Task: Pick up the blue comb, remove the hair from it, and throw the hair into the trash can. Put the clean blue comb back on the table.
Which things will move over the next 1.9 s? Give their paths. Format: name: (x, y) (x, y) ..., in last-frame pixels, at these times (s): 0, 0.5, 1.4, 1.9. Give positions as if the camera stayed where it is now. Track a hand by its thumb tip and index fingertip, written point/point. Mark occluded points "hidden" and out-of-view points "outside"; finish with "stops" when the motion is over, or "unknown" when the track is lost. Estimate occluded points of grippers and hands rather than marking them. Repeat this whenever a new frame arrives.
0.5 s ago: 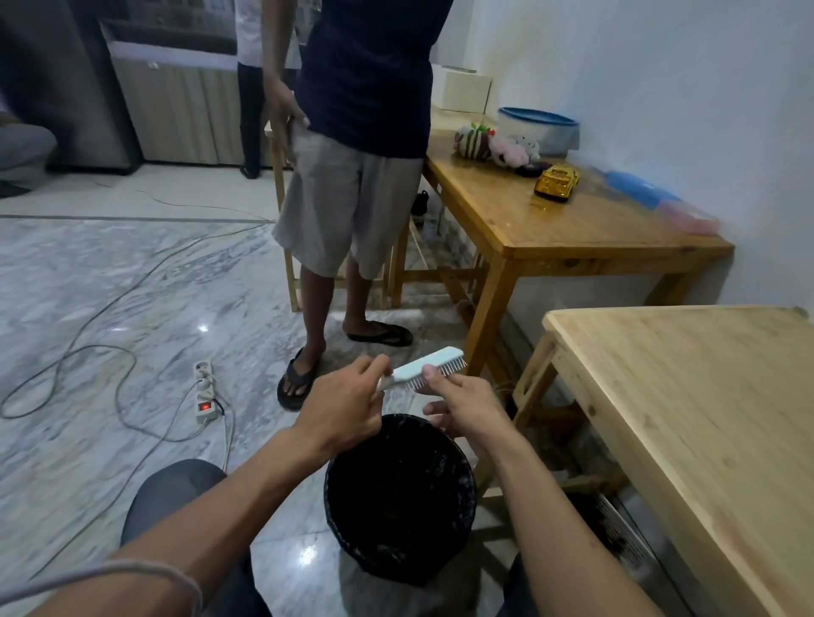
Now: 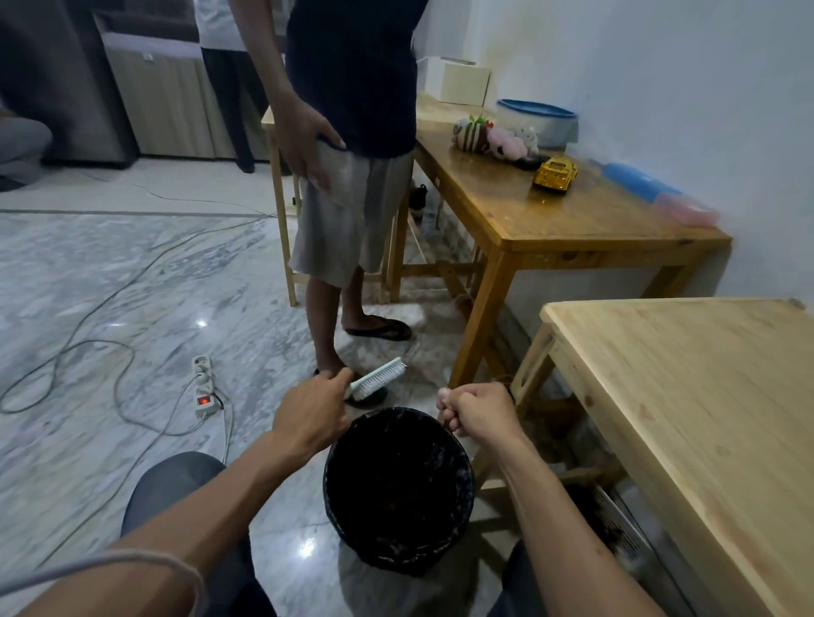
light blue hairbrush: (375, 379) (380, 374) (628, 301) outside
left hand: (343, 399)/(346, 384) (356, 392)/(350, 384) (595, 341)/(591, 324) outside
right hand: (443, 392)/(437, 410) (412, 407)/(429, 389) (649, 291)/(637, 304) outside

